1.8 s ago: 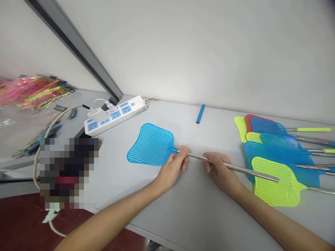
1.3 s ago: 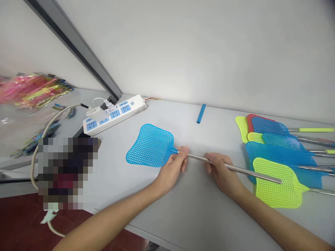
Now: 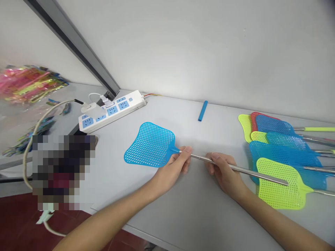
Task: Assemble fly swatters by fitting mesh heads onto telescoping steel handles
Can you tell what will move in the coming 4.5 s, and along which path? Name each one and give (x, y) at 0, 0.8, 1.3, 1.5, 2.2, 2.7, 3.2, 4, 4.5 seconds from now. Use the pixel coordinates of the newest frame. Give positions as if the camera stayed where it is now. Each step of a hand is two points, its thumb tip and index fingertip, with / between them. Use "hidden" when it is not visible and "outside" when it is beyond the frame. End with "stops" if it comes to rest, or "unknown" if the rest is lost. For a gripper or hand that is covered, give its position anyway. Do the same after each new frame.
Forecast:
blue mesh fly swatter with bare telescoping steel handle: (194, 156) (191, 156) (186, 150) (187, 150) (186, 147) (179, 142) (206, 152) (206, 152) (202, 151)
left hand: (190, 148)/(188, 170) (186, 147)/(181, 165) (179, 139)/(172, 157) (180, 141)/(174, 158) (162, 130)/(159, 144) (147, 124)/(146, 138) (180, 141)/(178, 160) (173, 134)/(171, 152) (163, 132)/(165, 149)
right hand: (212, 154)/(214, 173) (212, 156)/(215, 176) (215, 153)/(220, 171) (216, 153)/(223, 171) (217, 152)/(225, 170) (226, 149)/(234, 167) (226, 148)/(228, 168) (225, 148)/(232, 168) (235, 149)/(238, 169)

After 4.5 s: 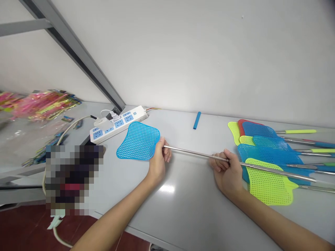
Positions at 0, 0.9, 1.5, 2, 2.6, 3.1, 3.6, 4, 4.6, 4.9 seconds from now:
blue mesh fly swatter with bare telescoping steel handle: (196, 153) (187, 165) (194, 164) (195, 163) (192, 161) stops
left hand: (163, 138)/(165, 153) (197, 161)/(197, 179) (191, 157)/(184, 171) (190, 155)/(184, 170) (188, 153)/(184, 171) (188, 154)/(183, 169) (186, 153)/(181, 168) (185, 152)/(179, 167) stops
right hand: (224, 150)/(228, 168) (202, 161)/(209, 179) (204, 159)/(214, 175) (207, 157)/(218, 174) (212, 154)/(221, 172) (212, 153)/(221, 171) (212, 153)/(222, 171) (213, 153)/(223, 171) (216, 152)/(223, 170) (216, 152)/(223, 169)

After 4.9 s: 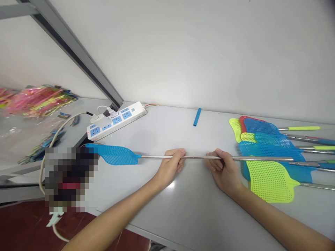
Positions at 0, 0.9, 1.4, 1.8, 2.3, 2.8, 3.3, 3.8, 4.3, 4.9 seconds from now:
left hand: (184, 150)/(178, 164) (183, 148)/(179, 163) (184, 149)/(179, 165) (184, 149)/(181, 166) (185, 149)/(182, 166) (186, 150)/(184, 167) (187, 150)/(187, 168) (187, 151)/(187, 169) (187, 152)/(187, 170) (186, 152)/(179, 167)

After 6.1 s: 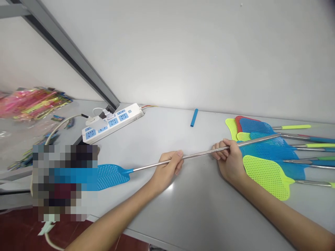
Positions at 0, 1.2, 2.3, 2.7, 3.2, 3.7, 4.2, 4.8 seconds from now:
blue mesh fly swatter with bare telescoping steel handle: (184, 158) (183, 163) (182, 154) (182, 155) (181, 154) (182, 158) (183, 159) (187, 164)
left hand: (181, 151)/(177, 170) (191, 155)/(181, 172) (181, 150)/(171, 166) (181, 150)/(170, 167) (179, 149)/(170, 165) (181, 151)/(174, 167) (182, 151)/(176, 170) (186, 155)/(180, 174)
right hand: (223, 140)/(230, 156) (208, 149)/(218, 165) (219, 140)/(228, 155) (220, 139)/(229, 154) (226, 138)/(231, 154) (233, 138)/(235, 153) (235, 141)/(235, 156) (231, 147)/(231, 162)

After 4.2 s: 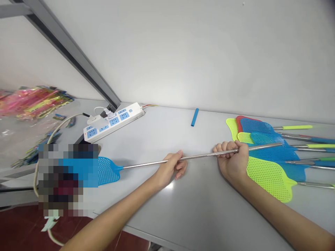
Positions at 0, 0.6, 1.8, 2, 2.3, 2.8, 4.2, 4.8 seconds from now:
blue mesh fly swatter with bare telescoping steel handle: (183, 158) (187, 164) (171, 162) (172, 163) (170, 163) (174, 172) (187, 162) (199, 172)
left hand: (182, 151)/(176, 169) (186, 154)/(180, 173) (190, 154)/(188, 173) (191, 157)/(188, 175) (191, 158)/(186, 174) (198, 168)/(187, 184) (185, 160)/(182, 176) (199, 167)/(194, 191)
right hand: (235, 141)/(236, 156) (232, 147)/(231, 162) (211, 154)/(210, 168) (212, 154)/(213, 170) (218, 150)/(221, 168) (219, 161)/(223, 179) (225, 153)/(227, 170) (224, 159)/(226, 176)

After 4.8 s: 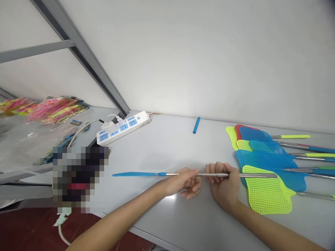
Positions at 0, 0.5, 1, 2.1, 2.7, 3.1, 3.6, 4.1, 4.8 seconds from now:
blue mesh fly swatter with bare telescoping steel handle: (200, 175) (199, 171) (197, 168) (195, 163) stops
left hand: (199, 170)/(194, 191) (197, 165)/(197, 188) (193, 159)/(196, 179) (185, 150)/(191, 164) (184, 150)/(191, 164) (185, 150)/(192, 165) (186, 150)/(193, 166) (186, 151)/(192, 165) (186, 150)/(191, 163)
right hand: (224, 164)/(225, 179) (219, 161)/(222, 178) (220, 159)/(223, 175) (217, 157)/(221, 172) stops

